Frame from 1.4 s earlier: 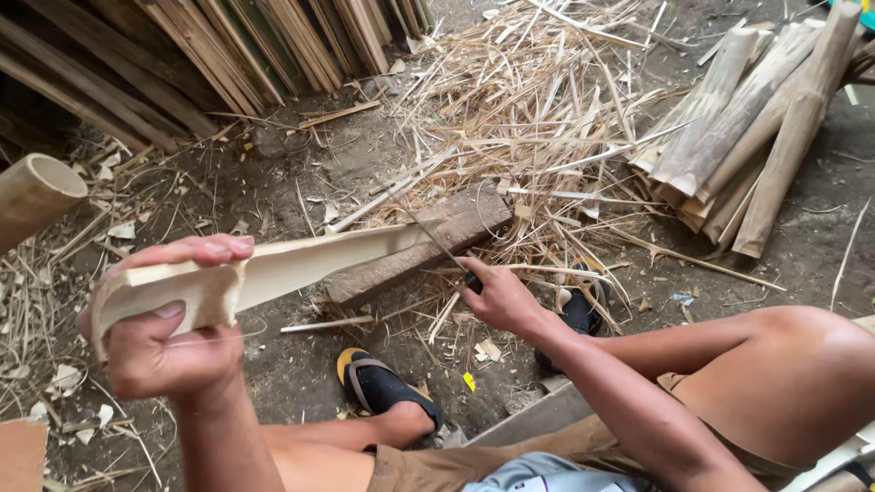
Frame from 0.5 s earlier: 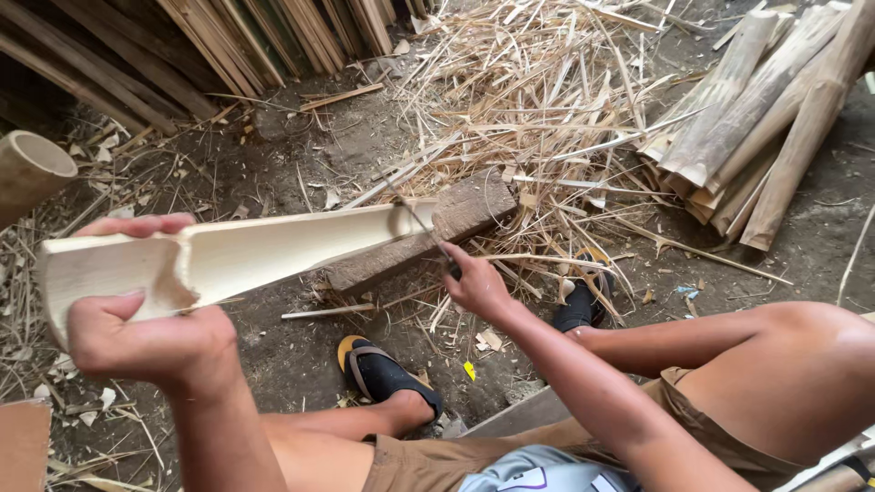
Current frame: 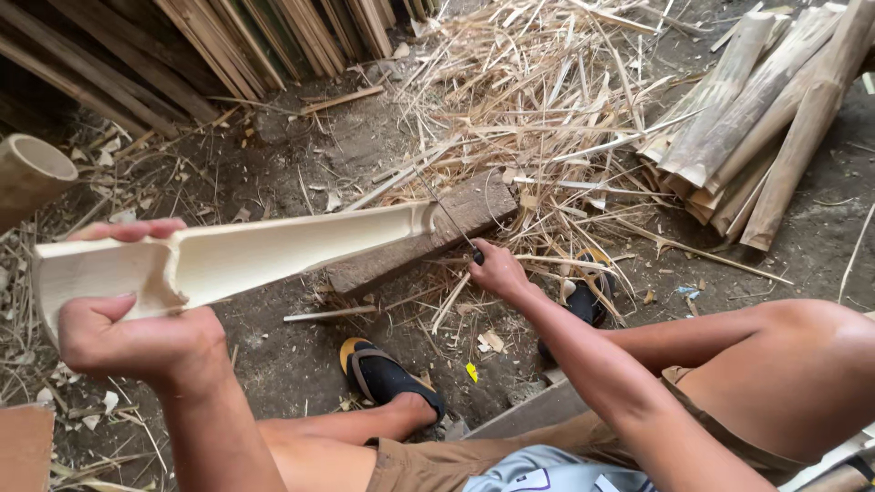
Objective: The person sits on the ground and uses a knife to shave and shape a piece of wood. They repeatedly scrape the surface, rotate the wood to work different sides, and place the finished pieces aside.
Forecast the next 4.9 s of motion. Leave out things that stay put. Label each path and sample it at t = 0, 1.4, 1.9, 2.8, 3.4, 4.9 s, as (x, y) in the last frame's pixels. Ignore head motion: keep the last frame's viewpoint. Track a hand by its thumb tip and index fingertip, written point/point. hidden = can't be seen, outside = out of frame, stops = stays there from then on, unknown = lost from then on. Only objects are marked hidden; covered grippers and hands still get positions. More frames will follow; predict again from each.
split bamboo piece: (246, 257) (257, 241) (277, 255) (251, 261) (245, 242) (249, 241)
long knife with dark handle: (461, 232) (471, 236) (409, 303) (432, 255) (447, 259) (463, 255)
left hand: (99, 284)/(123, 230) (111, 267)/(151, 223) (239, 257)/(129, 244) (166, 267)/(58, 254) (171, 231)/(112, 212) (169, 220)/(30, 257)
right hand: (471, 264)/(471, 236) (486, 277)/(487, 264) (427, 345)/(414, 295) (450, 303)/(443, 272) (475, 299)/(466, 273) (478, 291)/(477, 266)

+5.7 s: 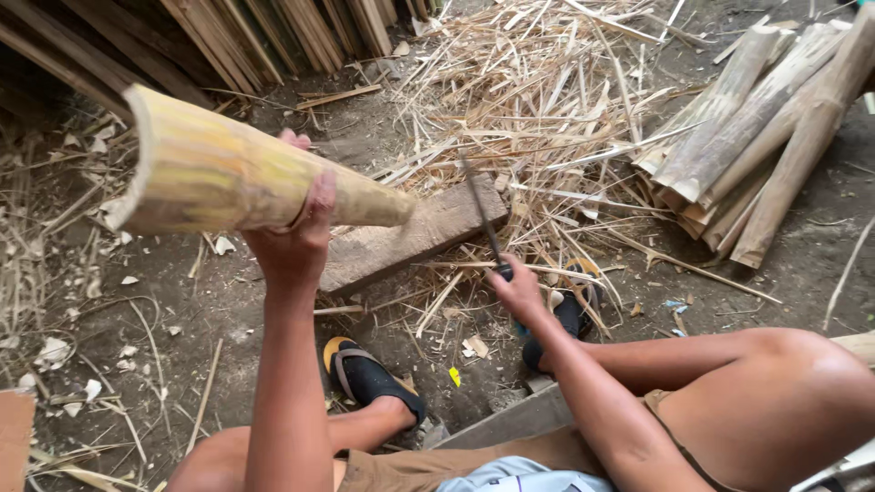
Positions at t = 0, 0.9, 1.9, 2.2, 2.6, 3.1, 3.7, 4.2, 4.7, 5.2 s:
split bamboo piece: (280, 182) (260, 233) (255, 228) (254, 230) (260, 230) (259, 233) (258, 247) (257, 262) (351, 288) (340, 293)
long knife with dark handle: (489, 230) (429, 235) (485, 132) (419, 202) (420, 211) (437, 177) (428, 219) (428, 229) (450, 253) (434, 247)
left hand: (326, 176)/(270, 136) (316, 205)/(316, 203) (319, 197)/(314, 194) (323, 197)/(318, 197) (318, 200)/(314, 198) (321, 201)/(315, 196) (315, 213)/(307, 203) (315, 225)/(305, 218) (344, 284)/(354, 281) (395, 272)/(368, 237)
right hand: (491, 273)/(498, 262) (442, 278)/(448, 268) (444, 218)/(456, 209) (439, 252)/(448, 245) (438, 250)/(441, 235) (434, 226)/(434, 211) (448, 264)/(455, 255) (451, 266)/(457, 256) (460, 303)/(465, 299) (453, 306)/(452, 295)

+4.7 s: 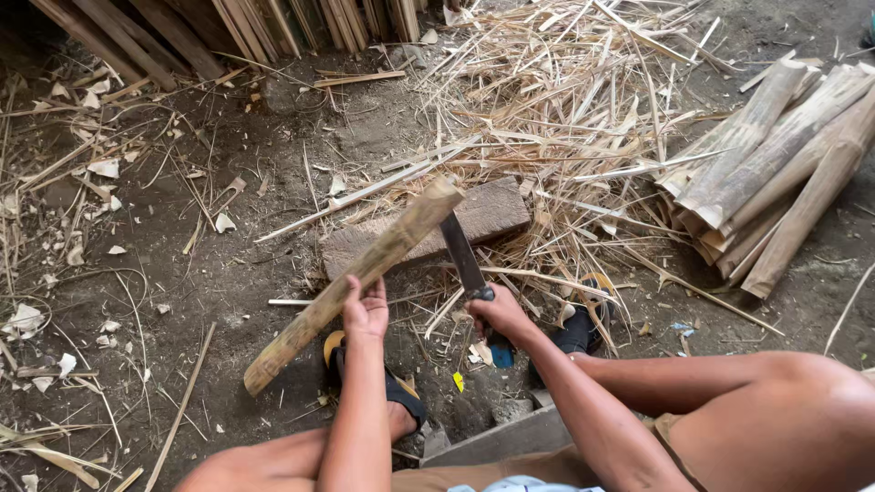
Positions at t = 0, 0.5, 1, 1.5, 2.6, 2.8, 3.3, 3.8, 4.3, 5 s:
split bamboo piece: (355, 280) (350, 288) (232, 188) (294, 277) (288, 254) (281, 253) (255, 219) (289, 211) (284, 218) (284, 218)
long knife with dark handle: (463, 257) (454, 252) (496, 242) (431, 288) (443, 239) (425, 239) (449, 218) (467, 209) (459, 220) (461, 221)
left hand: (350, 276)/(360, 273) (408, 271)/(384, 233) (292, 206)/(272, 164) (241, 260)/(150, 202) (216, 254)/(98, 184) (218, 241)/(91, 158) (251, 201)/(168, 158) (289, 160)/(211, 129) (277, 168)/(195, 127) (283, 179)/(197, 131)
right hand: (469, 309)/(474, 305) (468, 315)/(467, 302) (490, 295)/(502, 283) (455, 343)/(456, 310) (469, 287)/(476, 270) (454, 291)/(462, 277) (478, 272)/(488, 262) (489, 268)/(499, 256) (478, 285)/(488, 261) (478, 280)/(488, 270)

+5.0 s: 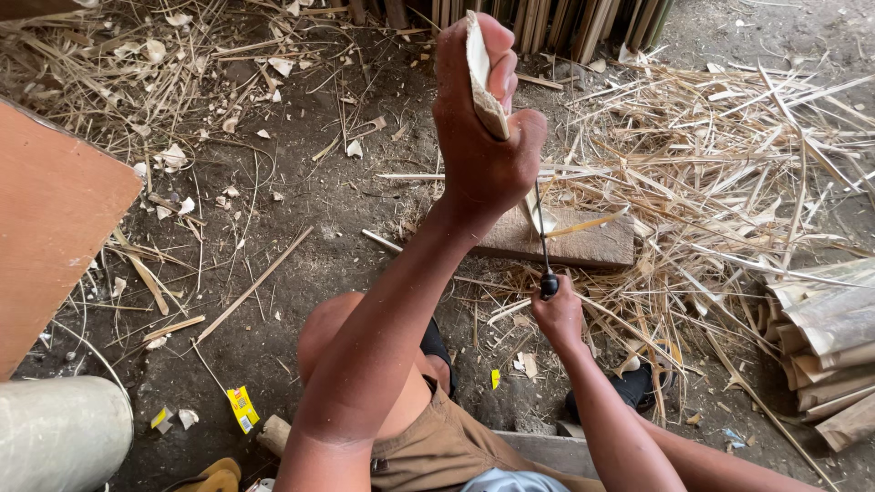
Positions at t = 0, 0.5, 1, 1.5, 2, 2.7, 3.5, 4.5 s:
split bamboo piece: (506, 137) (505, 136) (510, 138) (511, 137) (508, 132) (477, 124) (488, 131) (475, 161)
long knife with dark handle: (543, 235) (542, 234) (545, 239) (544, 237) (537, 208) (533, 233) (529, 233) (523, 206)
left hand: (512, 109)/(504, 43) (518, 110)/(499, 38) (523, 111)/(511, 38) (523, 113)/(516, 49) (514, 108)/(514, 51) (498, 84)/(486, 22) (498, 105)/(489, 61) (451, 155)/(439, 93)

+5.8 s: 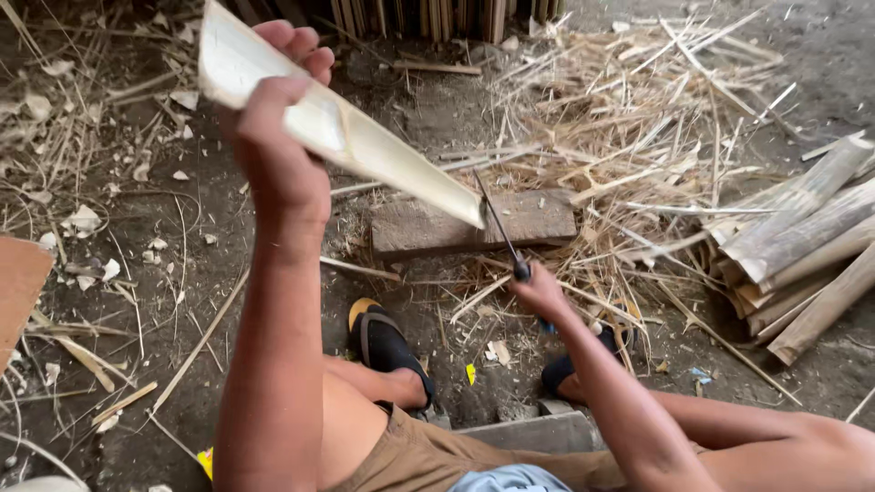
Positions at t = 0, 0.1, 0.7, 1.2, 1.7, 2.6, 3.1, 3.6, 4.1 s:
split bamboo piece: (344, 137) (348, 136) (356, 150) (337, 139) (365, 148) (344, 138) (348, 137) (342, 95) (348, 111)
long knife with dark handle: (503, 232) (508, 234) (501, 216) (502, 211) (467, 193) (458, 213) (476, 225) (454, 210) (460, 221)
left hand: (302, 84)/(288, 31) (274, 73)/(282, 20) (230, 88)/(301, 54) (187, 76)/(251, 40) (307, 114)/(371, 92) (353, 91)/(246, 52) (319, 68)/(207, 26) (362, 52)/(252, 36) (320, 27)/(210, 14)
right hand: (515, 284)/(522, 285) (519, 289)/(526, 287) (515, 270)/(516, 268) (512, 268)/(515, 260) (504, 296)/(513, 292) (467, 291)/(476, 286) (488, 284)/(490, 279) (478, 311)/(489, 305) (486, 308)/(493, 303)

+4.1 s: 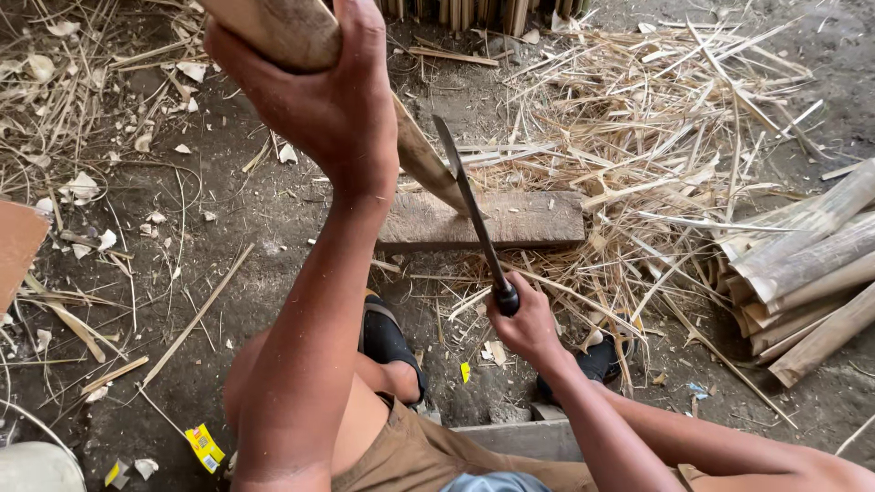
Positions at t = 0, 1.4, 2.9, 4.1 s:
split bamboo piece: (376, 96) (391, 108) (326, 201) (320, 206)
long knife with dark handle: (474, 216) (513, 244) (602, 147) (513, 173)
left hand: (355, 8)/outside (428, 97)/(435, 93) (403, 183)/(402, 178) (399, 184)/(399, 181)
right hand: (495, 305)/(502, 301) (498, 306)/(511, 299) (513, 226)/(521, 228) (484, 244)/(492, 240)

